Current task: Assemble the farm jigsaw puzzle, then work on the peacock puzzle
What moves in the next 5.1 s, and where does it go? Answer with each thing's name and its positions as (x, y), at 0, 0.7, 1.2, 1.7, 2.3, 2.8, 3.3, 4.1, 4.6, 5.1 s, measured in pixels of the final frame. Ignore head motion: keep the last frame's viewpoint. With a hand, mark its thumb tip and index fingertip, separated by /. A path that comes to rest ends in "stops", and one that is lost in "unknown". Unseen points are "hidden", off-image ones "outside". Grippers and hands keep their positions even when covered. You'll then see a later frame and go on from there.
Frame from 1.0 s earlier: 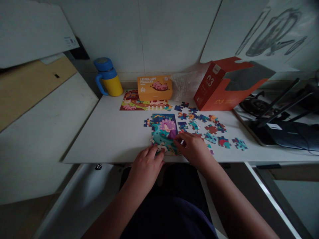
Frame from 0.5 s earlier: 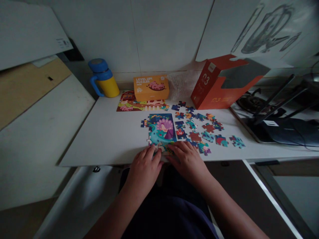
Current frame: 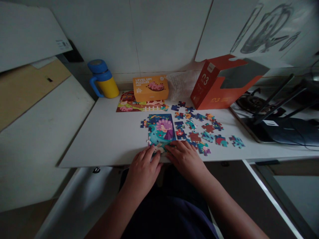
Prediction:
teal and purple jigsaw piece: (204, 149) (204, 149) (206, 149) (207, 149) (209, 150) (210, 148) (155, 150) (145, 153) stops
right hand: (169, 155)/(165, 147) (181, 156)/(177, 151) (205, 154)/(208, 146) (210, 154)/(210, 150) (209, 156)/(213, 149) (210, 149)/(216, 150) (159, 151)/(159, 149) (163, 152)/(164, 148) stops

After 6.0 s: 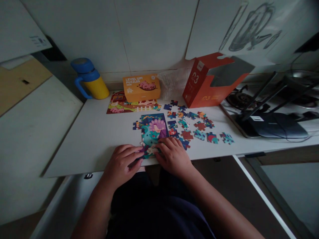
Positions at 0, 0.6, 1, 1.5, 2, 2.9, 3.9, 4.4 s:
teal patterned jigsaw piece: (183, 123) (183, 123) (183, 123) (183, 123) (184, 123) (163, 133) (137, 142) (137, 142)
left hand: (140, 160)/(146, 153) (140, 160)/(147, 153) (140, 159)/(146, 153) (140, 160)/(146, 153) (131, 150)/(131, 144) (131, 149)/(132, 149) (135, 155)/(134, 162) (135, 155)/(134, 162)
right hand: (156, 153)/(156, 148) (156, 153)/(156, 148) (156, 153)/(156, 147) (156, 153)/(156, 147) (182, 127)/(186, 125) (166, 130)/(167, 118) (140, 144)/(139, 139) (140, 143)/(140, 138)

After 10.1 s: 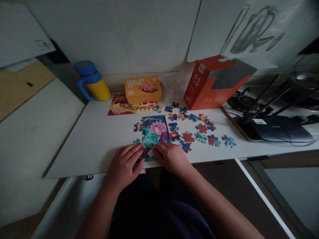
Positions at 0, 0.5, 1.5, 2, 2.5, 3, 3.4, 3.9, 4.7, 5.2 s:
dark blue jigsaw piece: (186, 147) (186, 147) (186, 147) (186, 147) (186, 147) (186, 147) (187, 145) (190, 146) (140, 132) (137, 137)
right hand: (154, 152)/(155, 152) (154, 151)/(155, 152) (154, 151)/(155, 152) (154, 152)/(155, 153) (157, 152)/(159, 154) (179, 148)/(192, 147) (191, 151)/(191, 144) (190, 150)/(196, 145) (143, 134)/(142, 131) (139, 137)/(139, 132)

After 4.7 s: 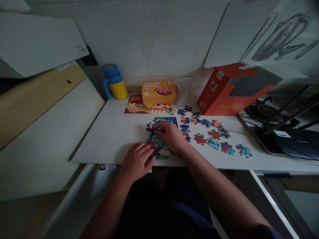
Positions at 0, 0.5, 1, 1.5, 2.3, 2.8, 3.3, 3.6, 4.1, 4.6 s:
right hand: (156, 133)/(156, 130) (152, 136)/(152, 131) (151, 138)/(152, 133) (152, 137)/(153, 133) (153, 136)/(151, 132) (161, 147)/(160, 140) (170, 159)/(168, 149) (171, 161)/(168, 151) stops

